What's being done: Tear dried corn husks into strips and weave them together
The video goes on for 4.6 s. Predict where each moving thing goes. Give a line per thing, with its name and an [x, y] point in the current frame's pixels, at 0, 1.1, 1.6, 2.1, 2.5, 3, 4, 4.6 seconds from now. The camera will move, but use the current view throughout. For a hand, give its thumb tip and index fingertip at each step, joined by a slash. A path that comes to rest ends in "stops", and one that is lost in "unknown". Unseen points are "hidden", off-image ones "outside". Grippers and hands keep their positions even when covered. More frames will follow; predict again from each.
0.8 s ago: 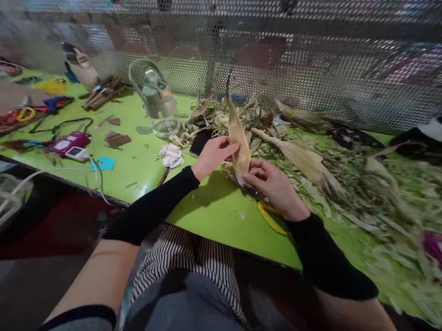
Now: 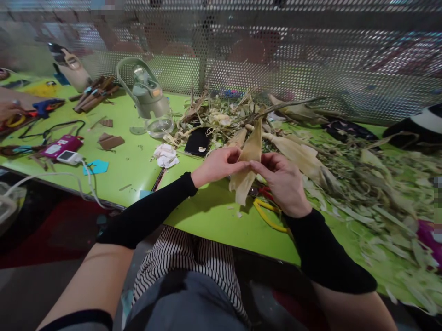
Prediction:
pale dried corn husk: [250, 158] [245, 167] [241, 155] [236, 158] [244, 159] [244, 160] [251, 156] [263, 153]
left hand: [250, 163]/[239, 165] [246, 166]/[240, 170] [234, 154]/[229, 158] [242, 156]/[239, 158] [241, 158]/[236, 162] [243, 157]/[239, 162] [240, 168]/[243, 160] [242, 169]/[244, 165]
right hand: [245, 161]/[253, 162] [240, 169]/[247, 169] unknown

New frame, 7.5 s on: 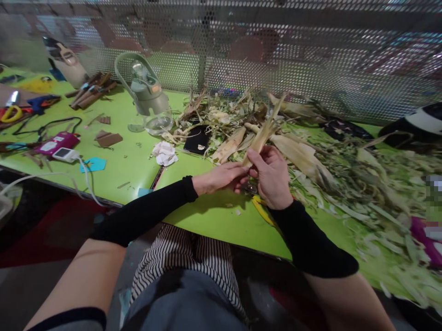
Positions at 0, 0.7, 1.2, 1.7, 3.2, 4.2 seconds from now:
pale dried corn husk: [256, 149] [264, 158] [252, 169] [234, 179] [205, 162] [216, 174]
left hand: [251, 168]/[252, 177] [248, 176]/[245, 186] [254, 164]/[243, 175] [252, 159]/[251, 173] [218, 128]/[219, 135] [235, 149]/[233, 158]
right hand: [244, 146]/[256, 153] [277, 133]/[277, 139] [264, 140]/[269, 144] [247, 147]/[256, 155] [245, 155]/[252, 160] [262, 147]/[265, 154]

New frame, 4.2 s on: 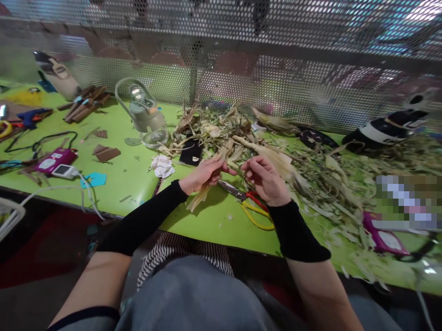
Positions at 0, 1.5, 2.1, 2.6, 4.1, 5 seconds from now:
pale dried corn husk: [209, 184] [211, 186] [205, 186] [203, 185] [205, 184] [212, 175]
left hand: [225, 161]/[223, 169] [228, 163]/[226, 170] [224, 162]/[223, 170] [224, 162]/[222, 170] [219, 175]/[217, 180] [217, 173]/[217, 175]
right hand: [246, 162]/[249, 166] [255, 146]/[253, 149] [230, 165]/[230, 171] [237, 157]/[238, 166] [232, 168]/[232, 172] [231, 167]/[229, 172]

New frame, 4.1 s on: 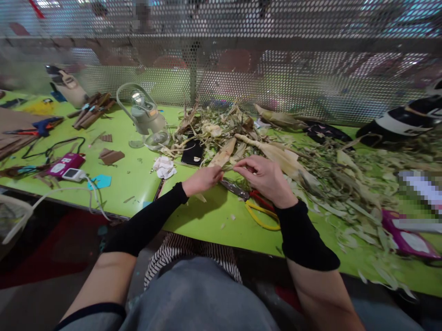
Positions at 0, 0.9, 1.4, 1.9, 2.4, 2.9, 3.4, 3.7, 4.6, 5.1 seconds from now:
pale dried corn husk: [207, 184] [215, 174] [216, 177] [212, 185] [217, 167] [219, 170] [209, 181] [206, 184] [211, 182] [204, 169]
left hand: [222, 174]/[219, 179] [220, 173]/[220, 174] [233, 167]/[232, 176] [234, 162]/[228, 174] [220, 165]/[221, 170] [219, 163]/[219, 170] [231, 160]/[229, 173] [224, 156]/[224, 166] [235, 161]/[234, 174] [203, 139]/[206, 142]
right hand: [234, 167]/[235, 171] [233, 165]/[232, 171] [228, 162]/[233, 168] [230, 159]/[236, 164] [228, 167]/[225, 169] [223, 168]/[221, 171] [230, 164]/[231, 170] [230, 162]/[231, 167] [229, 164]/[234, 171] [254, 165]/[261, 165]

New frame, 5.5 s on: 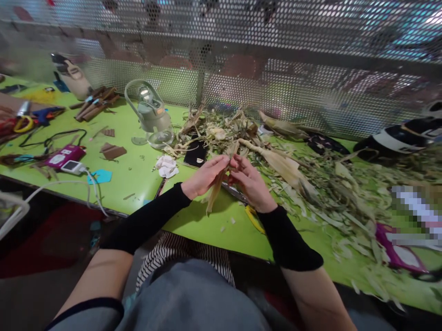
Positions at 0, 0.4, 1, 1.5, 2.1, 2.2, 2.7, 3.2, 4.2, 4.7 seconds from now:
pale dried corn husk: [218, 182] [218, 180] [219, 180] [209, 183] [208, 191] [208, 190] [219, 195] [228, 199] [224, 197] [224, 202]
left hand: [233, 157]/[233, 165] [230, 157]/[232, 157] [234, 154]/[230, 164] [224, 153]/[225, 161] [229, 160]/[230, 171] [230, 161]/[231, 171] [231, 175]/[235, 172] [236, 177]/[238, 177] [235, 170]/[238, 174] [224, 166]/[220, 164]
right hand: [226, 169]/[228, 156] [227, 172]/[234, 147] [233, 164]/[233, 161] [230, 166]/[229, 166] [237, 161]/[240, 169] [237, 160]/[241, 165] [235, 163]/[242, 168] [238, 163]/[242, 172] [234, 163]/[242, 174] [232, 171]/[234, 178]

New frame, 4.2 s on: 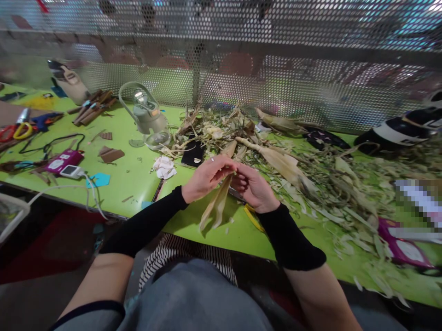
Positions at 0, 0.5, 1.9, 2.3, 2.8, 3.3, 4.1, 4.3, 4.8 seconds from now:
pale dried corn husk: [221, 196] [222, 201] [216, 208] [215, 204] [216, 203] [223, 201] [206, 191] [207, 193] [210, 195]
left hand: [232, 169]/[235, 172] [221, 165]/[218, 163] [238, 174]/[228, 175] [234, 168]/[225, 170] [235, 171]/[224, 171] [231, 173]/[224, 167] [225, 164]/[223, 162] [224, 166]/[225, 164] [224, 168]/[231, 165]
right hand: [230, 162]/[239, 172] [229, 170]/[232, 176] [242, 160]/[243, 160] [232, 167]/[233, 169] [229, 168]/[229, 170] [226, 170]/[228, 170] [232, 165]/[229, 162] [225, 169]/[222, 168] [231, 163]/[235, 169]

